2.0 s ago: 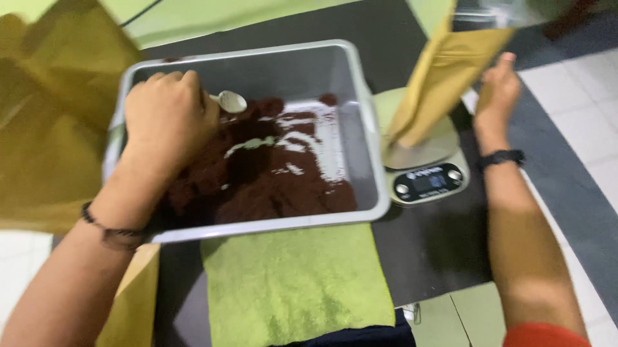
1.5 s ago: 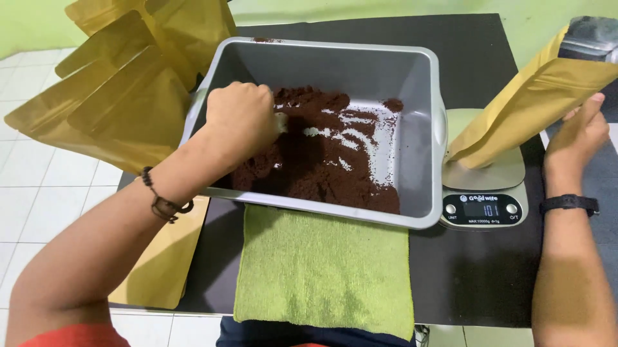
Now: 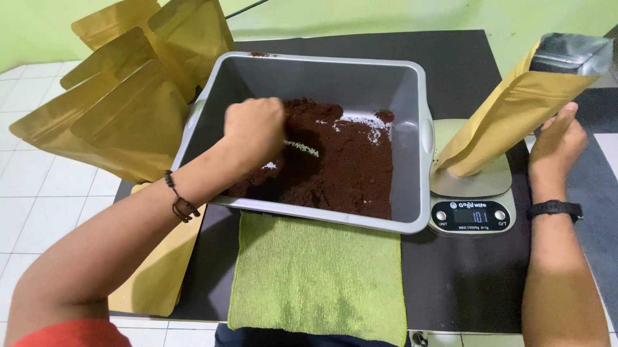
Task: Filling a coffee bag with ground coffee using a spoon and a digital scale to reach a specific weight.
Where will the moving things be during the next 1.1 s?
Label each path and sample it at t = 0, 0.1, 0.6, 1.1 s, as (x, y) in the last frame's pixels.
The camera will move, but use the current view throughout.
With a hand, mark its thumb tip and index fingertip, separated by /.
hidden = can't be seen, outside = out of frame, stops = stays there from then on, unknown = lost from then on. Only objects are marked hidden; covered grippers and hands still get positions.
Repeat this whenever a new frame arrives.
left hand: (268, 126)/(270, 125) (281, 124)/(280, 126) (277, 121)/(281, 115) (283, 126)/(289, 125)

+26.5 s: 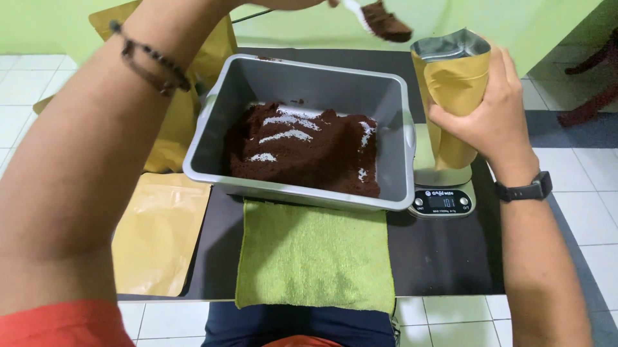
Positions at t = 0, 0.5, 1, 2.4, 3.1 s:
white plastic spoon: hidden hidden (357, 37) (333, 138) (340, 150)
open foil-lined kraft coffee bag: (454, 96) (452, 103) (478, 109) stops
right hand: (433, 102)/(471, 43) (414, 102)/(458, 72) (458, 105)/(512, 87) (518, 128)/(529, 105) (498, 136)/(530, 96)

